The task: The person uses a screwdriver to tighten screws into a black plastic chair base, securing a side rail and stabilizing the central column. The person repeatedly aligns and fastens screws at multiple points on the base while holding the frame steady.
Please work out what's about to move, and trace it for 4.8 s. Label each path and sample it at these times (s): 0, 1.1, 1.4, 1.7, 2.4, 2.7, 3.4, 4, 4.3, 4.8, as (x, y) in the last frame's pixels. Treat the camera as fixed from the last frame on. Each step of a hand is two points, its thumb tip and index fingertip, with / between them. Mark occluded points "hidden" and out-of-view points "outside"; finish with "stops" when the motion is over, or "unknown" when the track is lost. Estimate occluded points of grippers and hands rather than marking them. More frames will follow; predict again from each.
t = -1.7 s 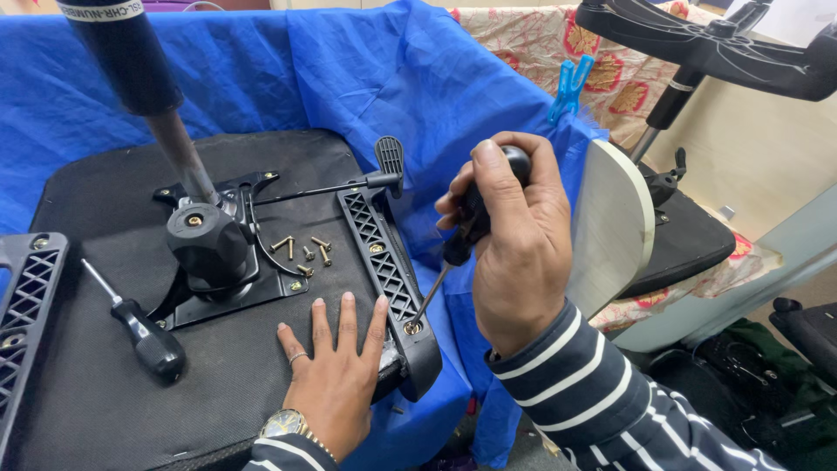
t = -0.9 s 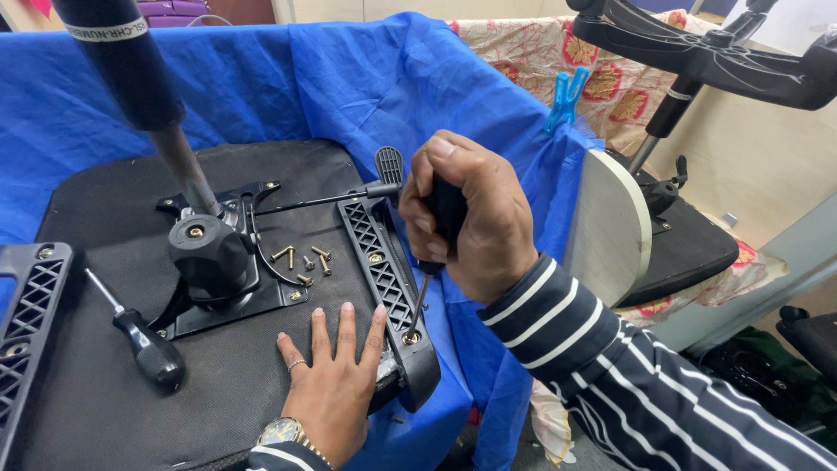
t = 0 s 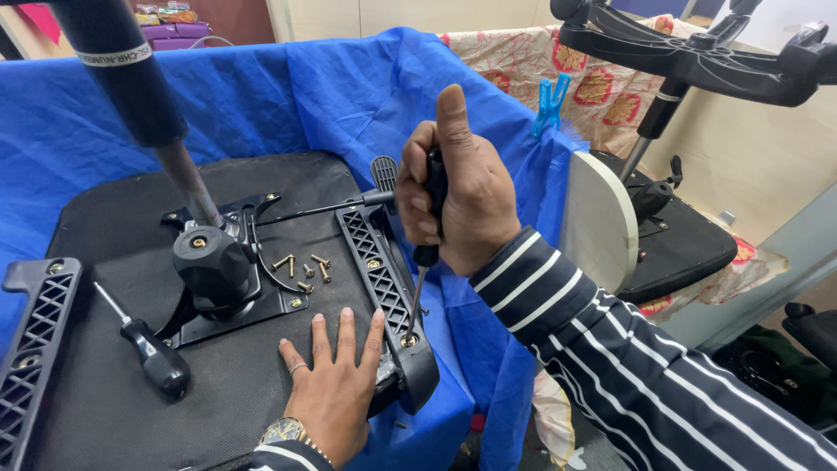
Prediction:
black-handled screwdriver: (429, 238) (428, 233) (432, 229) (440, 234) (442, 238) (424, 226) (419, 243) (447, 226) (443, 223) (436, 221)
right hand: (462, 97)/(429, 176) (455, 95)/(425, 173) (453, 114)/(423, 148) (481, 113)/(452, 178) (454, 110)/(472, 198) (408, 100)/(414, 158) (396, 128)/(414, 227) (471, 120)/(448, 169) (452, 115)/(446, 168) (443, 126)/(427, 146)

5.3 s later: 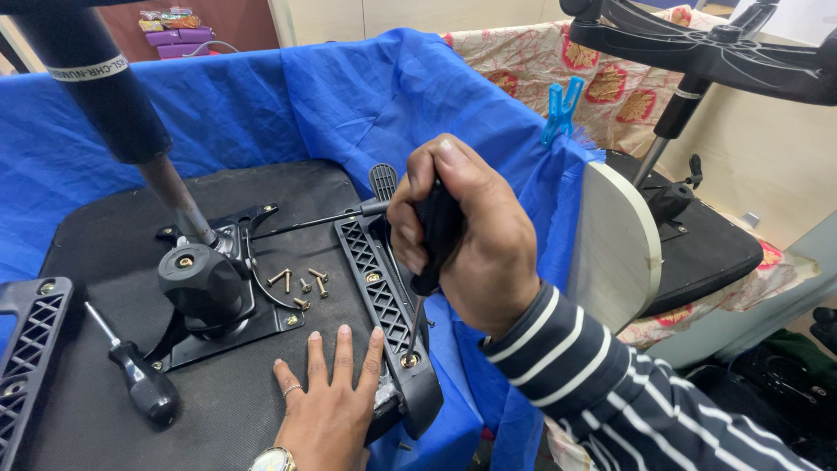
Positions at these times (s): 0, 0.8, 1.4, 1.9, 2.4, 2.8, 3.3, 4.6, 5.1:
black-handled screwdriver: (432, 256) (415, 250) (431, 243) (434, 243) (445, 254) (461, 243) (458, 257) (435, 260) (422, 265)
right hand: (459, 150)/(430, 195) (394, 198)/(405, 161) (417, 187)/(420, 149) (421, 208)/(427, 151) (461, 210)/(439, 177) (483, 174)/(468, 165) (470, 151)/(466, 173) (422, 219)/(427, 164) (414, 224)/(423, 181)

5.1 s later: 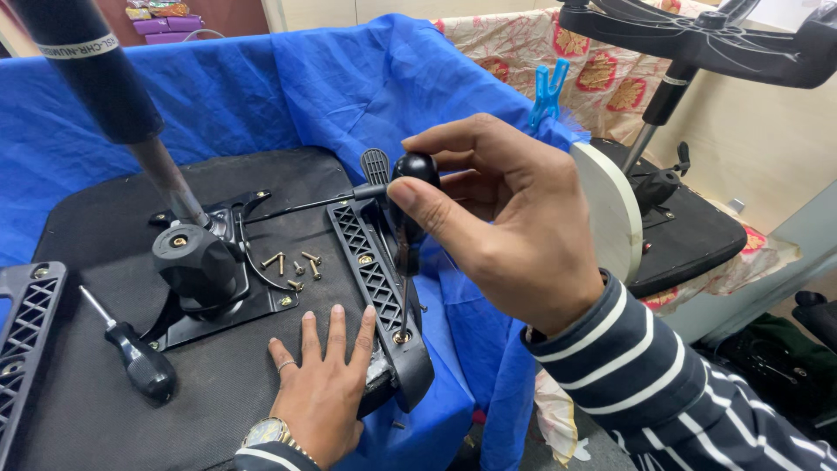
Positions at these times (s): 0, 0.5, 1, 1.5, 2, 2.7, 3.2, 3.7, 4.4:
black-handled screwdriver: (409, 235) (418, 238) (430, 237) (425, 230) (411, 227) (427, 224) (427, 218) (409, 219) (416, 218)
right hand: (402, 195)/(410, 153) (430, 184)/(403, 163) (424, 183)/(418, 148) (419, 182)/(412, 132) (417, 193)/(385, 134) (430, 172)/(425, 128) (433, 167)/(415, 116) (419, 182)/(390, 125) (416, 172)/(391, 115)

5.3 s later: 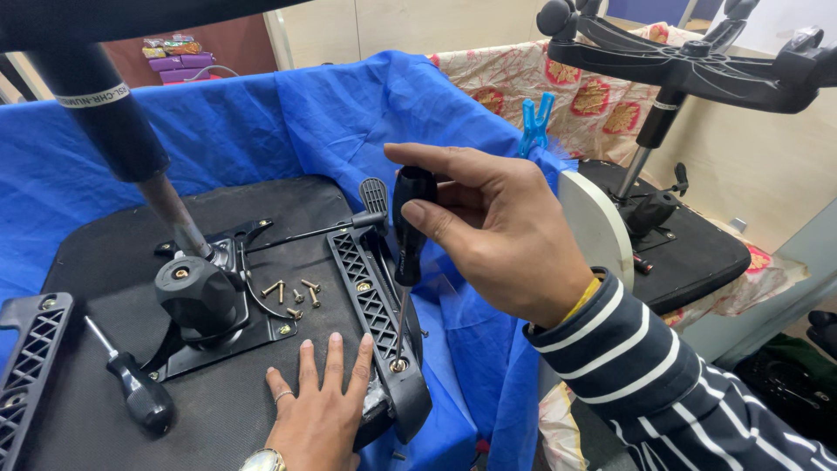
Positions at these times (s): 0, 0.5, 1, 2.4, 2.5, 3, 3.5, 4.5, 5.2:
left hand: (348, 462)/(366, 337) (348, 461)/(367, 336) (348, 460)/(367, 335) (352, 462)/(367, 336) (353, 463)/(367, 335) (353, 460)/(369, 335) (353, 452)/(388, 343) stops
right hand: (406, 216)/(387, 153) (415, 210)/(384, 149) (392, 214)/(371, 153) (394, 209)/(395, 158) (398, 203)/(384, 153) (421, 206)/(401, 161) (415, 207)/(402, 159) (427, 206)/(416, 159) (423, 214)/(416, 159)

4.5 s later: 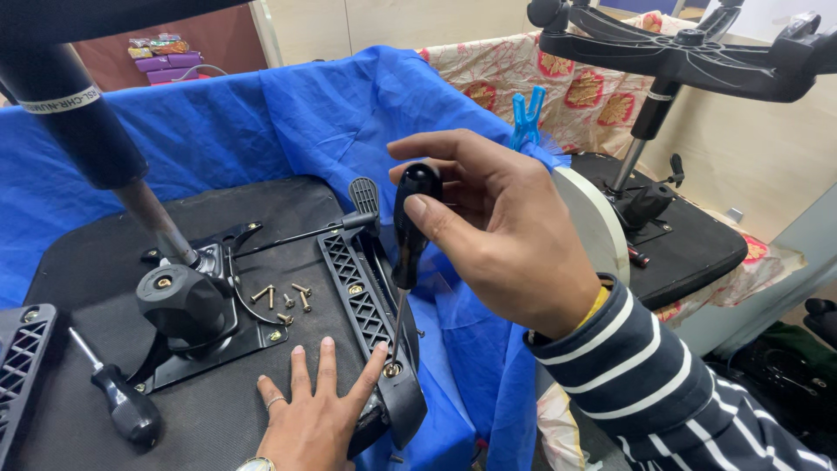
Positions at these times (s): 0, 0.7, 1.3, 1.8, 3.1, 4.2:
black-handled screwdriver: (409, 254) (410, 257) (419, 254) (414, 260) (474, 448) (472, 443)
left hand: (346, 461)/(381, 347) (343, 462)/(380, 345) (350, 455)/(380, 349) (340, 461)/(381, 344) (387, 395)/(397, 342) (389, 377)/(396, 362)
right hand: (410, 210)/(398, 161) (407, 219)/(398, 162) (405, 210)/(408, 160) (409, 209)/(401, 168) (413, 414)/(419, 387) (412, 401)/(421, 391)

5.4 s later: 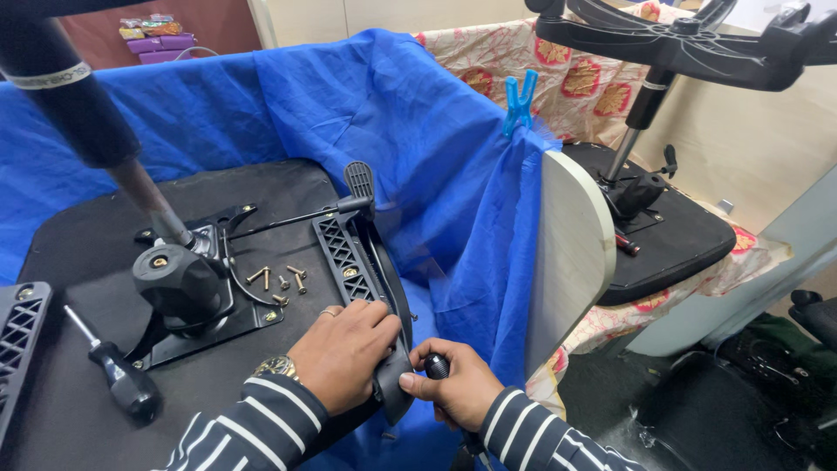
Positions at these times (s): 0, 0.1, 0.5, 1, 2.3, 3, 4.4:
black-handled screwdriver: (458, 416) (458, 415) (452, 414) (461, 413) (433, 371) (435, 370) (438, 387)
left hand: (381, 363)/(388, 341) (372, 369)/(388, 339) (396, 353)/(388, 334) (380, 358)/(380, 342) (407, 336)/(394, 331) (388, 360)/(384, 342) (391, 353)/(373, 348)

